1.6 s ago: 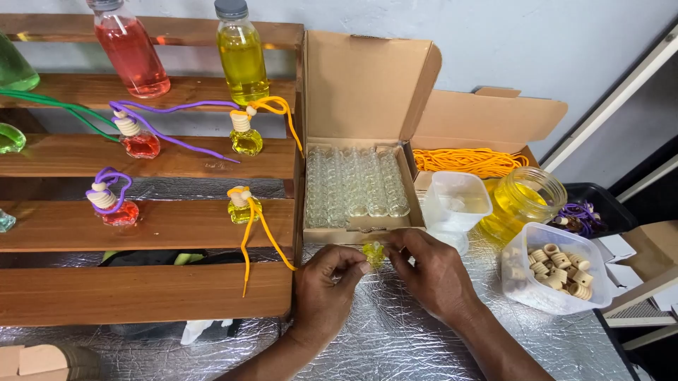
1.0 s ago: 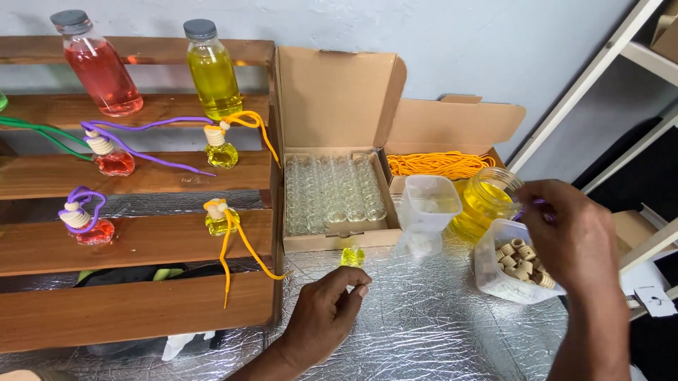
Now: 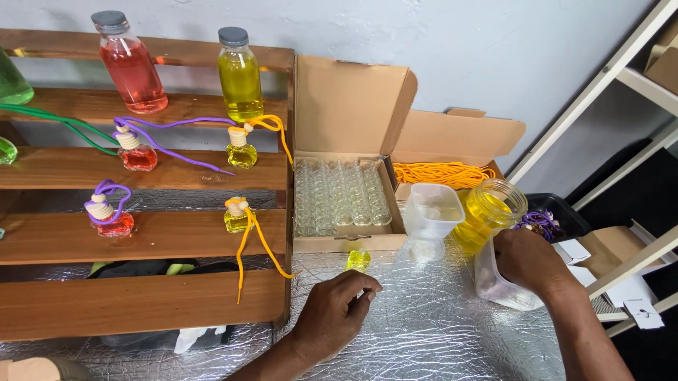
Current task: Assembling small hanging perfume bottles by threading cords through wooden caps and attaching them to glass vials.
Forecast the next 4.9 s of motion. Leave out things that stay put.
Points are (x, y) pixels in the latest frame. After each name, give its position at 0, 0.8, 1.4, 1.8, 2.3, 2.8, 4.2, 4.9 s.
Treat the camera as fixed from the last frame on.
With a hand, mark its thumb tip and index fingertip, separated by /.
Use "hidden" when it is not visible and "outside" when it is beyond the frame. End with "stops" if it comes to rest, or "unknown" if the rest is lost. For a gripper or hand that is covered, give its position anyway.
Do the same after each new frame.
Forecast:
ribbed wooden cap: hidden hidden hidden hidden (452, 299) hidden hidden (440, 312)
right hand: (501, 253)/(489, 248) (501, 257)/(489, 250) (503, 250)/(496, 241) (440, 308)/(438, 304) (517, 260)/(514, 244) (436, 312)/(431, 294) (425, 301)/(420, 292) (445, 318)/(441, 300)

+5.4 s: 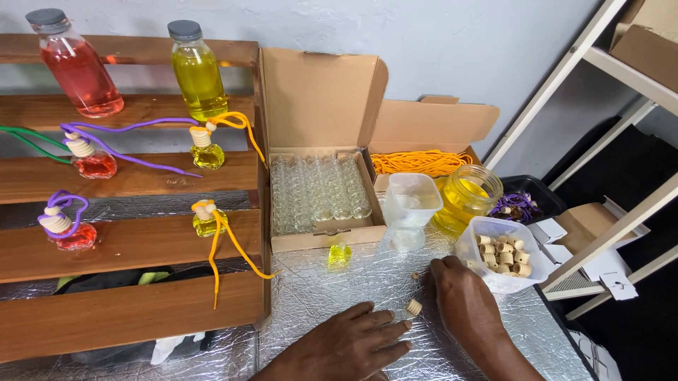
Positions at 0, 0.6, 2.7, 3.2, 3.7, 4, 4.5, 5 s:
ribbed wooden cap: (414, 307) (414, 307) (414, 307) (414, 307) (414, 307) (414, 307) (420, 297) (391, 303)
orange cord: hidden hidden hidden (443, 305) (437, 303) (453, 333) (413, 366) (379, 358)
left hand: (394, 365)/(406, 347) (390, 362)/(384, 350) (380, 321)/(387, 307) (411, 380)/(426, 363) (357, 286)/(372, 270) (370, 303)/(382, 302) (377, 331)/(379, 326) (379, 320)/(382, 291)
right hand: (447, 281)/(440, 284) (413, 296)/(415, 292) unknown

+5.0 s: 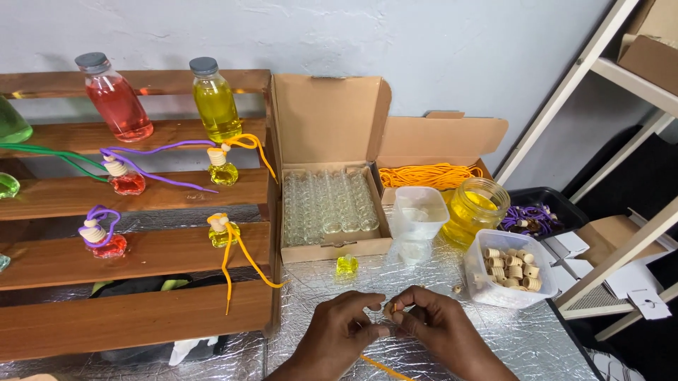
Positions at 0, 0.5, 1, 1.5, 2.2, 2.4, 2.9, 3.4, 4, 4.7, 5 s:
ribbed wooden cap: (390, 311) (361, 299) (358, 300) (362, 305) (360, 298) (363, 300) (367, 309) stops
orange cord: (383, 367) (391, 287) (343, 350) (348, 353) (347, 357) (349, 360) (351, 363) stops
left hand: (383, 330)/(386, 301) (365, 305)/(365, 293) (357, 306)/(367, 293) (370, 319)/(370, 296) (359, 303)/(366, 287) (362, 305)/(368, 290) (373, 316)/(373, 296) (375, 321)/(374, 301) (376, 321)/(370, 305) (362, 307)/(368, 298) (363, 309)/(363, 303)
right hand: (394, 314)/(393, 314) (385, 297)/(384, 296) (376, 306)/(374, 298) (376, 308)/(374, 306) (371, 312)/(365, 303) (372, 312)/(371, 307) (374, 311)/(374, 312) (377, 310)/(374, 311) (379, 312)/(375, 316) (375, 321)/(373, 308) (375, 319)/(371, 307)

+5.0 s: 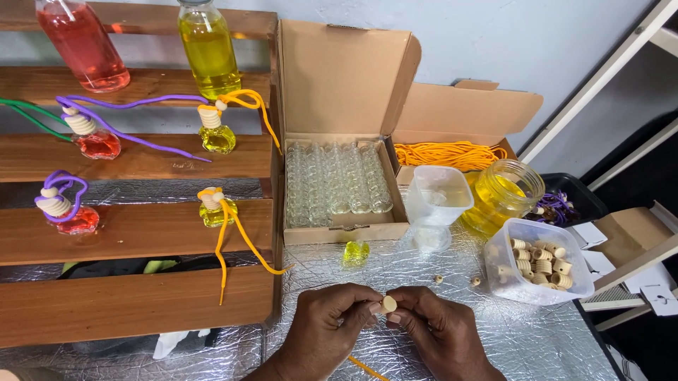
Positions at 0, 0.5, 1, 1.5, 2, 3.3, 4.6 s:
ribbed wooden cap: (388, 305) (392, 310) (445, 270) (462, 261) (393, 312) (377, 305) (342, 267)
orange cord: (368, 368) (410, 319) (402, 277) (412, 281) (380, 346) (360, 357) (379, 306)
left hand: (380, 306)/(381, 300) (372, 312)/(376, 309) (328, 292)/(335, 289) (329, 306)/(338, 310) (388, 317)/(379, 289) (391, 318)/(388, 281) (359, 271)/(352, 256)
right hand: (391, 317)/(388, 303) (385, 322)/(387, 312) (439, 271)/(439, 265) (454, 262)/(454, 256) (394, 323)/(388, 298) (386, 322)/(384, 287) (390, 317)/(372, 328)

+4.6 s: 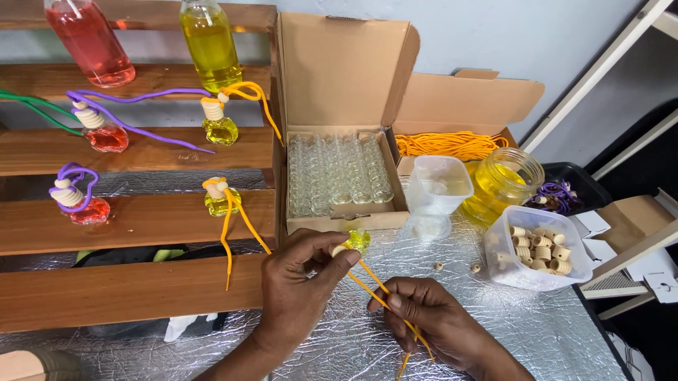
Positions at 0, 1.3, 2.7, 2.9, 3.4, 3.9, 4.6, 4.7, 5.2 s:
ribbed wooden cap: (340, 252) (365, 280) (361, 273) (341, 256) (330, 245) (360, 274) (353, 267) (353, 267) (364, 273)
orange cord: (376, 289) (381, 276) (371, 297) (370, 297) (361, 302) (373, 305) (372, 297) (372, 297) (385, 314)
left hand: (357, 256)/(349, 241) (379, 290)/(367, 271) (374, 279)/(363, 266) (354, 260)/(343, 248) (344, 249)/(333, 237) (372, 277)/(360, 265) (367, 272)/(356, 261) (366, 270)/(356, 261) (372, 276)/(364, 267)
right hand: (388, 300)/(370, 311) (361, 312)/(385, 325) (374, 306)/(349, 313) (379, 309)/(363, 327) (370, 328)/(355, 332) (365, 310)/(371, 301) (367, 303)/(368, 308) (368, 303)/(368, 307) (380, 292)/(372, 249)

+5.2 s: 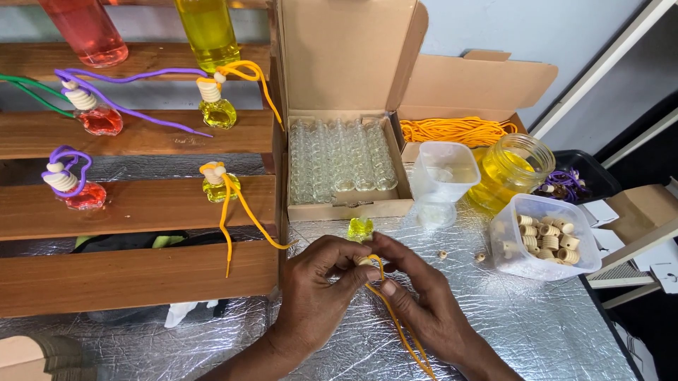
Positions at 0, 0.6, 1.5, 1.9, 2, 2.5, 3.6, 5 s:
ribbed wooden cap: (367, 264) (338, 238) (314, 220) (353, 255) (362, 260) (362, 261) (357, 259) (320, 229)
orange cord: (388, 305) (365, 294) (357, 281) (369, 297) (368, 300) (364, 291) (363, 289) (385, 237)
left hand: (375, 266)/(367, 257) (353, 243)/(342, 230) (329, 225)/(318, 213) (369, 262)/(354, 249) (372, 267)/(359, 253) (372, 268)/(360, 255) (369, 265)/(357, 255) (338, 231)/(328, 224)
right hand: (383, 283)/(375, 239) (367, 310)/(352, 312) (373, 313)/(357, 315) (372, 304)/(379, 292) (369, 301)/(375, 293) (367, 300)/(368, 299) (374, 302)/(369, 310) (433, 244)/(428, 253)

